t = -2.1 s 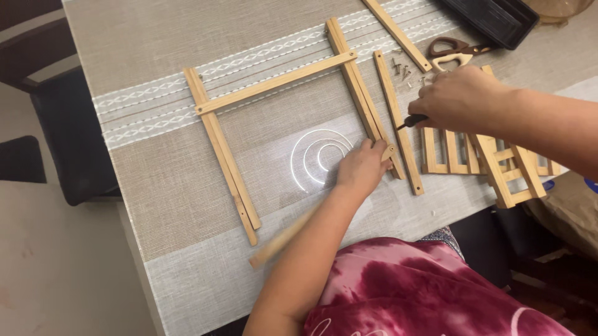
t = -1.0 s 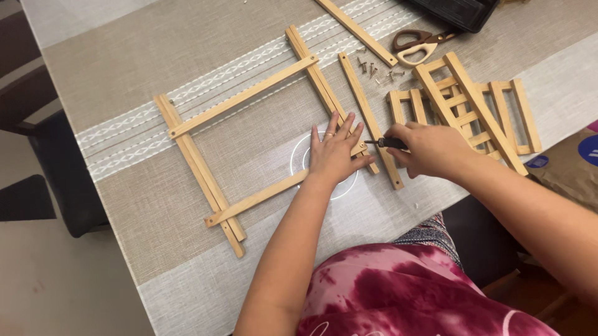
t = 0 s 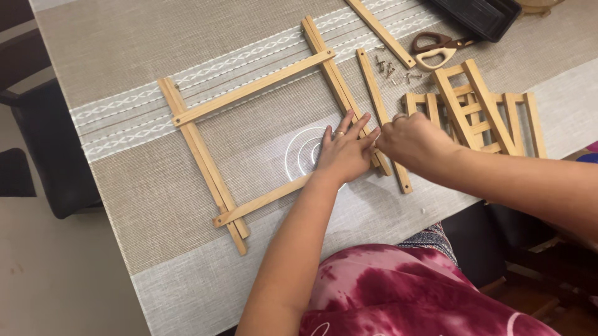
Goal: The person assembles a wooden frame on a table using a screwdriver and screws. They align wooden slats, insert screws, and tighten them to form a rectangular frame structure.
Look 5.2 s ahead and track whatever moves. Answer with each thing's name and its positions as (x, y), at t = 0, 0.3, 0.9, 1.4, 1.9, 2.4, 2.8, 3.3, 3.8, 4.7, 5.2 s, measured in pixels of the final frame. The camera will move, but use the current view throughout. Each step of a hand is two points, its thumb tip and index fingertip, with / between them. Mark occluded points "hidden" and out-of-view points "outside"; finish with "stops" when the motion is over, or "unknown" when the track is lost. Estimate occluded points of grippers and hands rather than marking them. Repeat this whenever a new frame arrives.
black-handled screwdriver: (382, 145) (376, 143) (388, 131) (397, 121) (410, 138) (383, 136) (385, 135) (381, 129) (392, 68) (338, 85) (221, 193)
rectangular wooden slat frame: (254, 88) (253, 86) (258, 81) (259, 82) (263, 79) (266, 79) (262, 78) (256, 78) (249, 81) (241, 86) (238, 96)
left hand: (369, 150)/(381, 132) (370, 147)/(379, 130) (373, 145)/(381, 128) (373, 148)/(380, 128) (372, 155)/(373, 141) (368, 161)/(369, 144) (367, 161)/(364, 145) (268, 203)/(243, 177) (244, 227)/(198, 210) (241, 230)/(199, 213) (240, 242)/(207, 215)
right hand: (402, 148)/(396, 140) (405, 143)/(396, 134) (416, 153)/(389, 143) (422, 146)/(409, 119) (408, 152)/(412, 135) (384, 146)/(385, 127) (385, 149)/(388, 127) (384, 145)/(384, 118) (387, 79)/(393, 67) (325, 101)/(324, 94) (221, 211)/(218, 203)

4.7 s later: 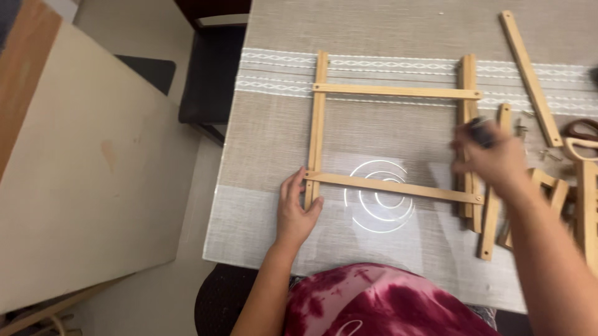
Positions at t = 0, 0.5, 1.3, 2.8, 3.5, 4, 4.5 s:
black-handled screwdriver: (478, 132) (328, 162) (312, 188) (314, 158) (312, 171) (312, 183) (328, 163)
rectangular wooden slat frame: (397, 91) (389, 97) (384, 101) (384, 93) (388, 93) stops
left hand: (322, 200)/(303, 167) (315, 209)/(306, 173) (304, 192)/(296, 169) (304, 190)/(295, 181) (302, 191)/(294, 181) (303, 190)/(290, 180) (304, 182)/(298, 170)
right hand: (457, 139)/(459, 134) (320, 175)/(321, 168) (321, 197)/(299, 183) (318, 179)/(301, 159) (324, 186)/(294, 166) (327, 201)/(297, 176) (329, 181)/(322, 161)

